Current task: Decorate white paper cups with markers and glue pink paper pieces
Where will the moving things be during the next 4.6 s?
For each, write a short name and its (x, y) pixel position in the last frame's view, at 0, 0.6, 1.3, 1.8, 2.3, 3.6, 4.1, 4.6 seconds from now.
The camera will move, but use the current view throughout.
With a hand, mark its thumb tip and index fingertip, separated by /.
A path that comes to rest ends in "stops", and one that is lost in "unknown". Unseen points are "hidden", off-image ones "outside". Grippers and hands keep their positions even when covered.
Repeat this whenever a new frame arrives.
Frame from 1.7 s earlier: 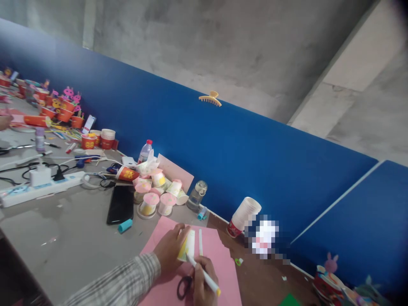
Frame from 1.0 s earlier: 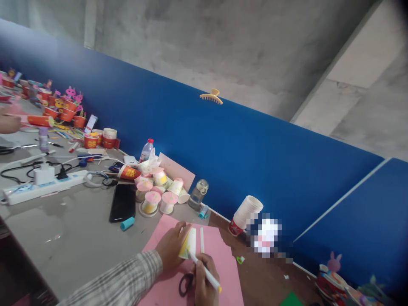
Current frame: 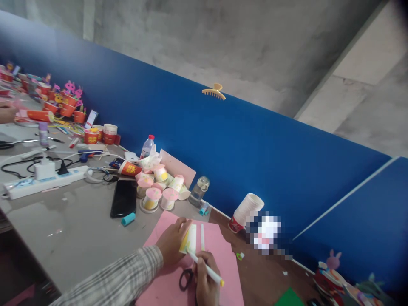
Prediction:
white marker with yellow end: (207, 269) (208, 268) (208, 268) (210, 267) (210, 266) hidden hidden (206, 259)
left hand: (188, 248)/(193, 221) (188, 248)/(193, 221) (187, 248)/(192, 220) (188, 248)/(192, 220) (188, 248)/(193, 221) (188, 241)/(187, 213) (187, 237)/(182, 210) unknown

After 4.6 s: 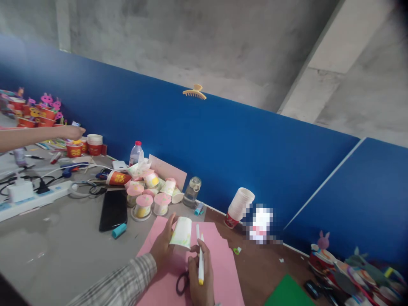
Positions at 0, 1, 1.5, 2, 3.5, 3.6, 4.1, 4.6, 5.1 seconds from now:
white paper cup with yellow and green coloring: (183, 237) (185, 241) (185, 239) hidden (187, 247) stops
white marker with yellow end: (201, 260) (199, 264) (199, 261) (221, 261) (211, 261) stops
right hand: (192, 258)/(198, 242) (194, 253)/(196, 242) (195, 255)/(196, 243) (218, 252)/(215, 239) (208, 251)/(202, 249) stops

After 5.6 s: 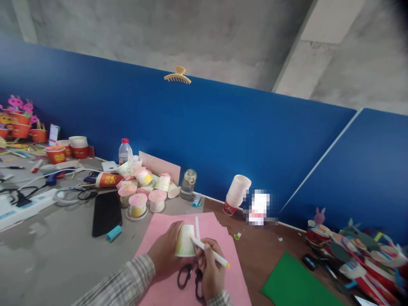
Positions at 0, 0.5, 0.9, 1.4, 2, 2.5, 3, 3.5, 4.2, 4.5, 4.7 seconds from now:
right hand: (207, 244)/(201, 244) (205, 243)/(200, 241) (203, 245)/(199, 242) (203, 245)/(198, 244) (204, 246)/(199, 249) stops

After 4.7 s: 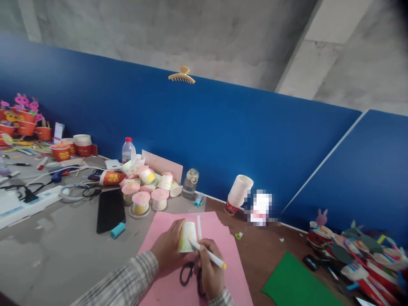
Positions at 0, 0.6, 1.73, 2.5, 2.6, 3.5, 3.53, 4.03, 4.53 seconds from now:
white marker with yellow end: hidden (212, 251) (212, 252) (214, 247) (213, 247) (207, 249) (208, 249) (203, 252) (213, 249)

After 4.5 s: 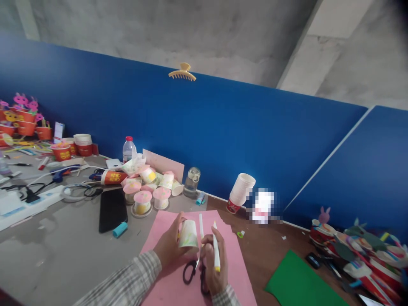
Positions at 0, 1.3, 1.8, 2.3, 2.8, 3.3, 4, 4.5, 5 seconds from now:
left hand: (191, 248)/(181, 212) (196, 256)/(192, 221) (196, 255)/(194, 225) stops
right hand: (209, 246)/(213, 229) (212, 238)/(207, 237) (212, 238)/(207, 238) (212, 238)/(206, 240) (214, 238)/(208, 242) (215, 237)/(208, 238) (215, 237)/(209, 241) stops

